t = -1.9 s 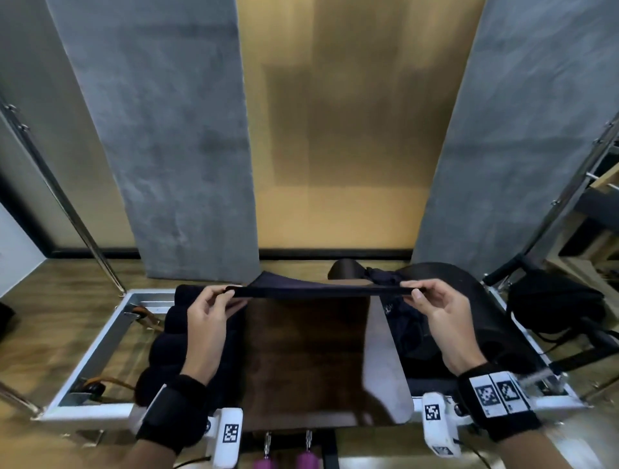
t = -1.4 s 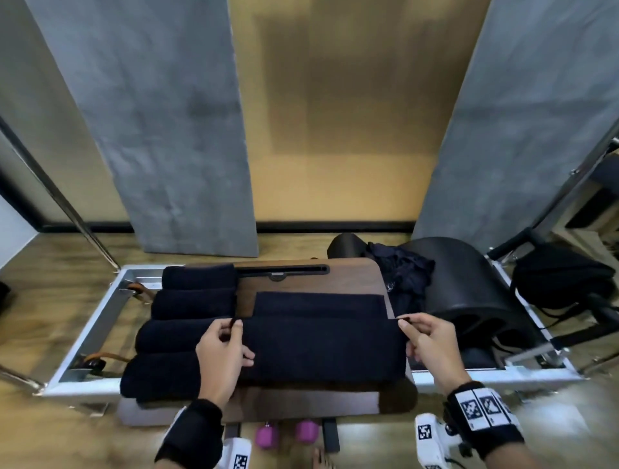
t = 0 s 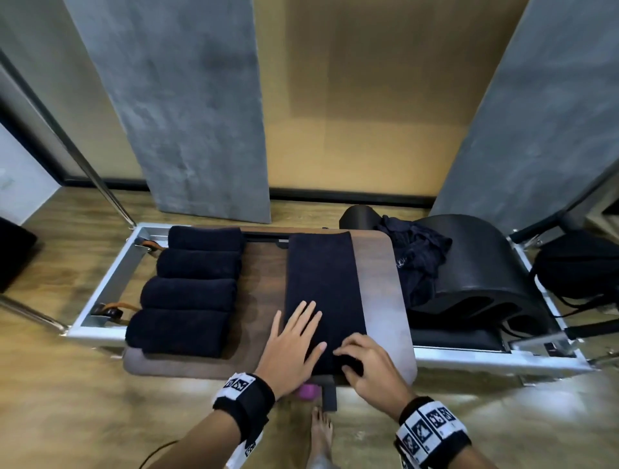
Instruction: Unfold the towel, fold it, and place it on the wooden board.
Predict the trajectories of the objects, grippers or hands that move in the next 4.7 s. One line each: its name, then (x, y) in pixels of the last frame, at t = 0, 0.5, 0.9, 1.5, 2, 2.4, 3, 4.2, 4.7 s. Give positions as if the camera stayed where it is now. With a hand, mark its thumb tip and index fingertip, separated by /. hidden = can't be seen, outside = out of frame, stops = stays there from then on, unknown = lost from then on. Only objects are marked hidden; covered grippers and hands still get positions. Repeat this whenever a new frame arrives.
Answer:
dark navy towel: (324, 298) (323, 307) (322, 304) (321, 301) (323, 299) (323, 296) (323, 293) (323, 278) (327, 271)
left hand: (323, 341)/(318, 311) (291, 379)/(295, 366) (292, 366)/(295, 360) (294, 345)/(294, 352) (295, 335)/(296, 342) (296, 324)/(287, 325) (312, 325)/(313, 317) (310, 284)/(308, 282) (308, 274)/(308, 265)
right hand: (345, 369)/(334, 355) (339, 383)/(332, 361) (331, 380)/(332, 364) (341, 354)/(335, 354) (347, 336)/(345, 336) (341, 356)/(340, 346) (346, 323)/(338, 313) (332, 308)/(332, 286) (333, 288)/(336, 270)

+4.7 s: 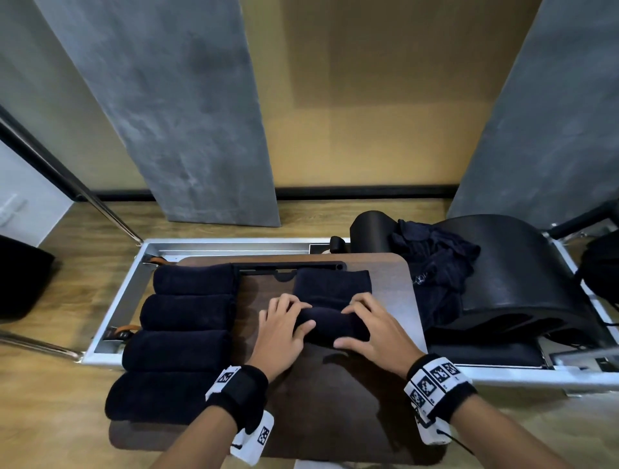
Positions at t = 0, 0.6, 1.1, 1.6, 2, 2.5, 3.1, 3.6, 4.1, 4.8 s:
dark navy towel: (332, 313) (336, 294) (336, 294) (278, 264) (193, 282) (190, 287) (184, 284) stops
left hand: (310, 319)/(310, 306) (303, 278)/(299, 274) (306, 266)/(294, 276) (235, 237)/(233, 239) (151, 262)/(150, 267) (140, 274)/(148, 280) (226, 322)/(228, 329) (426, 410)/(425, 414) (537, 374)/(533, 377) (453, 271)/(439, 271)
right hand: (338, 340)/(343, 313) (361, 279)/(369, 282) (363, 273)/(371, 291) (302, 242)/(296, 252) (209, 269)/(222, 266) (208, 279)/(228, 271) (266, 315)/(265, 319) (455, 417)/(446, 420) (554, 391)/(539, 386) (502, 278)/(496, 278)

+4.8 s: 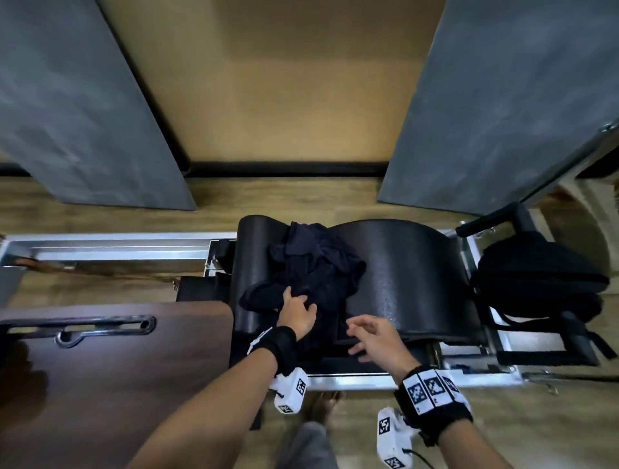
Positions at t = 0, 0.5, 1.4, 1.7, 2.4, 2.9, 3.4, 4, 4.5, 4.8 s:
dark navy towel with logo: (305, 287) (310, 294) outside outside hidden hidden hidden outside outside (103, 425)
left hand: (314, 304)/(305, 299) (301, 285)/(301, 292) outside outside unknown
right hand: (351, 324)/(345, 324) (344, 311)/(338, 309) outside unknown

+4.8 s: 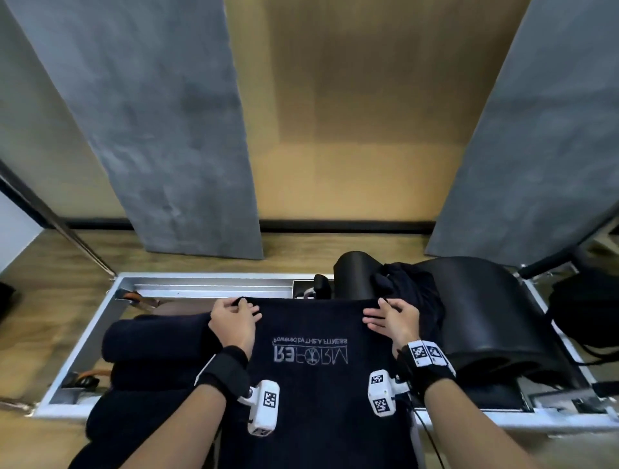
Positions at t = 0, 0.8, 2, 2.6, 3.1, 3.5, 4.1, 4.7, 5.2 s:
dark navy towel with logo: (315, 387) (312, 424) (316, 436) (317, 424) (313, 415) (310, 431) (309, 398) (321, 358) (317, 358)
left hand: (240, 303)/(237, 301) (267, 393)/(267, 403) (286, 350)/(286, 350) (258, 432)/(253, 438) outside outside (234, 408)/(247, 404) (248, 315)/(252, 312) (251, 317)/(253, 315)
right hand: (382, 303)/(379, 305) (377, 396)/(371, 393) (337, 340)/(337, 341) (380, 430)/(388, 434) outside/(378, 461) outside (402, 453)/(392, 446) (375, 306)/(378, 310) (373, 312)/(375, 308)

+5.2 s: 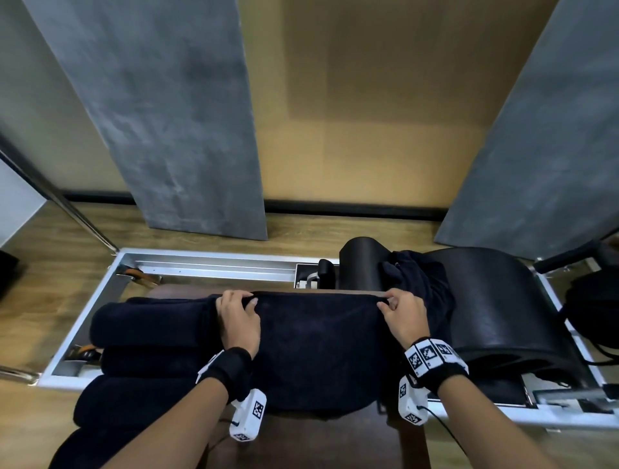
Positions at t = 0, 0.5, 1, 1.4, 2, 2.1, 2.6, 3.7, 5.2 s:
dark navy towel with logo: (319, 350) (322, 354) (319, 403) outside outside outside outside (318, 418) (317, 405)
left hand: (251, 303)/(253, 301) (240, 311)/(240, 307) (168, 324)/(155, 332) (109, 345)/(92, 357) (39, 409)/(51, 420) (28, 411)/(49, 416) (113, 340)/(122, 351) (304, 395)/(295, 361) (311, 400)/(312, 328)
right hand: (380, 304)/(383, 300) (415, 307)/(416, 295) (503, 337)/(515, 340) (567, 384)/(585, 389) (569, 445)/(564, 441) (588, 457)/(584, 453) (533, 382)/(536, 382) (408, 383)/(400, 382) (412, 309)/(408, 318)

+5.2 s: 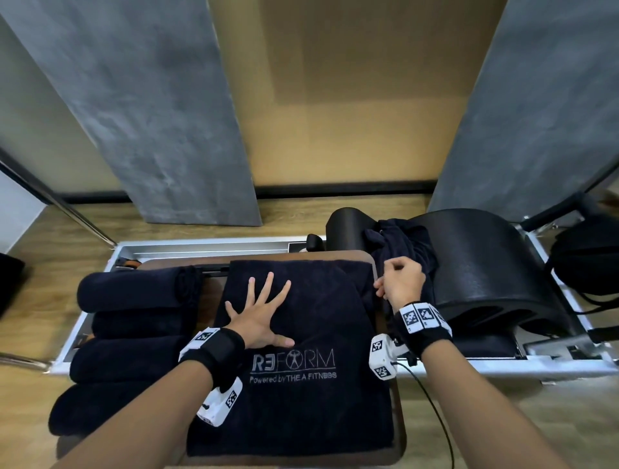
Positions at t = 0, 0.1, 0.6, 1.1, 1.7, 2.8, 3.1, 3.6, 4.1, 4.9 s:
dark navy towel with logo: (298, 356) (299, 356) (298, 355) (300, 350) (300, 350) (289, 372) (297, 339) (293, 341) (301, 349) (296, 357)
left hand: (290, 349)/(289, 286) (290, 349)/(289, 286) (291, 348)/(289, 286) (290, 336)/(279, 292) (253, 422)/(249, 397) (203, 385)/(204, 387) (219, 309)/(224, 304) (289, 342)/(286, 344) (276, 371)/(279, 342) (244, 457)/(254, 447)
right hand: (384, 261)/(380, 271) (368, 260)/(372, 278) (363, 271)/(369, 279) (372, 279)/(372, 280) (360, 411)/(355, 403) (375, 393)/(371, 387) (367, 303)/(363, 294) (349, 319)/(339, 318) (316, 441)/(304, 435) outside/(300, 436)

